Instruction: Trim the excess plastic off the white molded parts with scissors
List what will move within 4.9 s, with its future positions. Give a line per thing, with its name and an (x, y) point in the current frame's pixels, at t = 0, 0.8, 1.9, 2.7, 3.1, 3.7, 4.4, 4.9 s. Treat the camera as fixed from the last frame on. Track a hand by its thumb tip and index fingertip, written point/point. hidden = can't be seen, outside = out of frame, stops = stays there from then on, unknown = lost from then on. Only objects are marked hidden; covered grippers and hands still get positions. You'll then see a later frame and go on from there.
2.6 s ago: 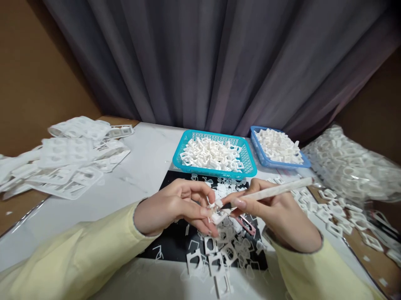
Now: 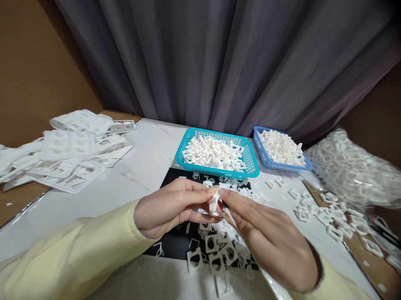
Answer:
small white molded plastic part: (214, 204) (212, 201) (215, 208) (218, 210) (217, 211) (218, 213) (217, 211) (216, 206)
craft knife with long white handle: (258, 262) (312, 242) (253, 260) (301, 246) (299, 251) (304, 250) (289, 260) (314, 216)
left hand: (222, 191)/(227, 210) (219, 185)/(223, 201) (223, 198)/(221, 210) (225, 198)/(224, 216) (222, 199)/(221, 218) (224, 200)/(221, 221) (228, 199)/(221, 217) (223, 194)/(223, 211)
right hand: (242, 220)/(217, 216) (250, 207)/(253, 220) (240, 219)/(219, 198) (248, 224)/(262, 239) (246, 228)/(250, 237) (247, 229)/(254, 237) (241, 224)/(223, 217) (252, 204)/(270, 225)

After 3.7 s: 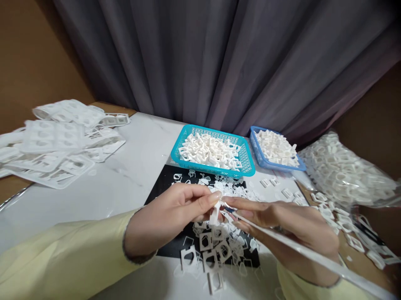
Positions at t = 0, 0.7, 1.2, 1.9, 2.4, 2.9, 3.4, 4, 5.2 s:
small white molded plastic part: (216, 212) (214, 210) (214, 205) (215, 214) (223, 208) (228, 200) (227, 217) (226, 210) (226, 210)
craft knife with long white handle: (301, 249) (286, 259) (311, 216) (266, 204) (300, 214) (334, 256) (280, 199) (342, 247) (287, 276)
left hand: (221, 199)/(218, 220) (226, 198)/(219, 216) (221, 192)/(220, 210) (226, 201)/(227, 221) (232, 199)/(233, 231) (232, 208)/(226, 204) (224, 216)/(229, 217) (226, 219)/(230, 216) (229, 227)/(234, 224)
right hand: (244, 228)/(251, 237) (238, 223)/(220, 216) (250, 204)/(268, 225) (230, 218)/(232, 226) (247, 221)/(248, 227) (255, 220)/(246, 221) (245, 208)/(251, 212) (267, 237)/(266, 227) (251, 246)/(228, 219)

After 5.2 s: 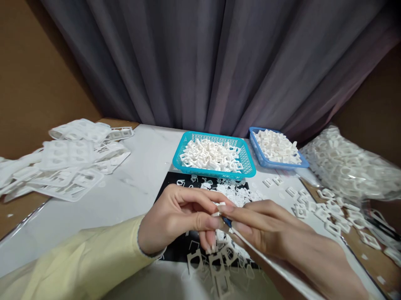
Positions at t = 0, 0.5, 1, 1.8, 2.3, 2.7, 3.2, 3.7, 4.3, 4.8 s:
small white molded plastic part: (219, 209) (218, 206) (223, 213) (220, 211) (223, 215) (222, 218) (224, 221) (219, 217) (212, 195) (211, 205)
craft knife with long white handle: (273, 263) (241, 259) (287, 253) (264, 260) (276, 246) (295, 259) (325, 236) (330, 249) (332, 255) (269, 233)
black-handled tweezers: hidden hidden hidden hidden hidden hidden hidden (293, 241) (298, 238) (287, 225)
left hand: (223, 224)/(227, 221) (221, 217)/(224, 215) (224, 218)/(224, 217) (225, 219)/(226, 222) (228, 220)/(225, 224) (225, 224)/(225, 223) (223, 222)/(223, 222) (220, 220)/(210, 223) (215, 196)/(206, 195) (222, 213)/(210, 210)
right hand: (243, 240)/(220, 216) (232, 229)/(222, 209) (248, 222)/(250, 238) (242, 229)/(222, 219) (245, 215)/(239, 218) (247, 240)/(240, 237) (273, 211)/(263, 205) unknown

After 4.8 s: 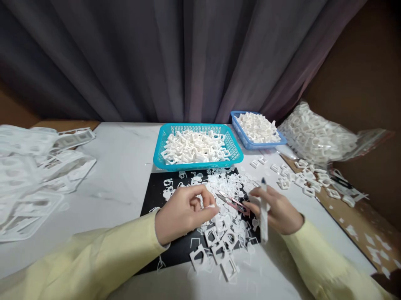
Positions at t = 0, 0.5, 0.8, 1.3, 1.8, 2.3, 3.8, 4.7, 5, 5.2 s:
small white molded plastic part: (207, 204) (197, 162) (210, 191) (224, 197) (215, 202) (210, 195) (212, 195) stops
craft knife with long white handle: (264, 212) (253, 195) (268, 217) (259, 226) (253, 216) (271, 217) (267, 215) stops
small pink metal snip scissors: (234, 203) (236, 180) (242, 188) (236, 199) (229, 193) (235, 189) (226, 194) stops
black-handled tweezers: (285, 208) (274, 199) (269, 194) (269, 194) (269, 194) hidden hidden hidden hidden hidden
left hand: (220, 209)/(207, 210) (202, 169)/(193, 178) (213, 181)/(208, 189) (224, 193)/(216, 204) (221, 192)/(221, 217) (214, 184)/(210, 208) (216, 189)/(209, 214) stops
right hand: (249, 204)/(250, 196) (239, 182)/(236, 181) (231, 207)/(229, 191) (222, 206)/(223, 203) (217, 208)/(224, 203) (234, 199)/(239, 191) (232, 204)/(238, 198) (236, 203)/(239, 193) stops

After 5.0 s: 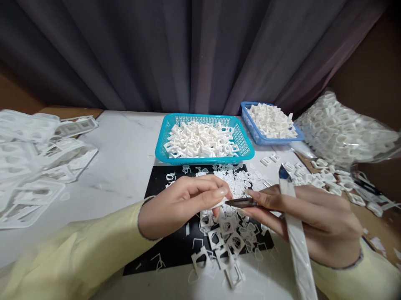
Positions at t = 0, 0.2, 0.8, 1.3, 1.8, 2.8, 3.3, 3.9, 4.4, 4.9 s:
small white molded plastic part: (220, 203) (220, 203) (220, 203) (218, 206) (217, 210) (216, 210) (213, 208) stops
craft knife with long white handle: (298, 238) (295, 239) (292, 237) (286, 237) (285, 236) (281, 236) (277, 235) stops
small pink metal snip scissors: (242, 203) (242, 203) (241, 203) (237, 206) (236, 209) (233, 208) (231, 208) stops
left hand: (227, 191)/(219, 221) (225, 191)/(218, 221) (227, 192)/(218, 222) (229, 195)/(222, 220) (229, 197)/(217, 225) (227, 198)/(212, 222) (225, 197)/(213, 222) (222, 197)/(211, 221) stops
right hand: (252, 210)/(255, 201) (251, 210)/(253, 201) (250, 212)/(252, 202) (247, 213)/(247, 204) (245, 215)/(246, 208) (243, 215)/(246, 211) (238, 213)/(244, 214) stops

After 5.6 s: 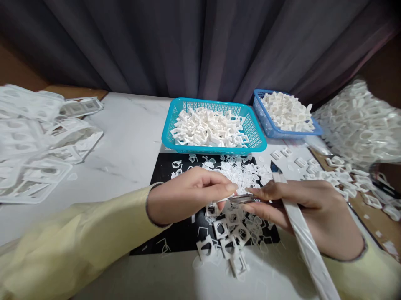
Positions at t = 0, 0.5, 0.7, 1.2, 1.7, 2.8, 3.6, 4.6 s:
small white molded plastic part: (226, 198) (224, 203) (223, 204) (221, 203) (219, 204) (219, 196) (218, 196) (220, 204)
craft knife with long white handle: (303, 235) (295, 237) (294, 237) (279, 237) (273, 237) (261, 234) (273, 233) (274, 236)
small pink metal snip scissors: (244, 198) (243, 202) (242, 203) (234, 204) (231, 206) (228, 200) (232, 198) (231, 205)
left hand: (239, 188)/(223, 212) (239, 191)/(225, 214) (240, 192)/(223, 215) (234, 196)/(222, 216) (232, 198)/(221, 217) (229, 189)/(223, 207) (229, 189)/(221, 211) (230, 198)/(218, 217)
right hand: (250, 206)/(260, 208) (252, 210)/(255, 208) (252, 212)/(255, 208) (243, 210)/(244, 208) (242, 212)/(240, 209) (236, 207)/(234, 198) (240, 205)/(243, 200) (241, 212)/(241, 209)

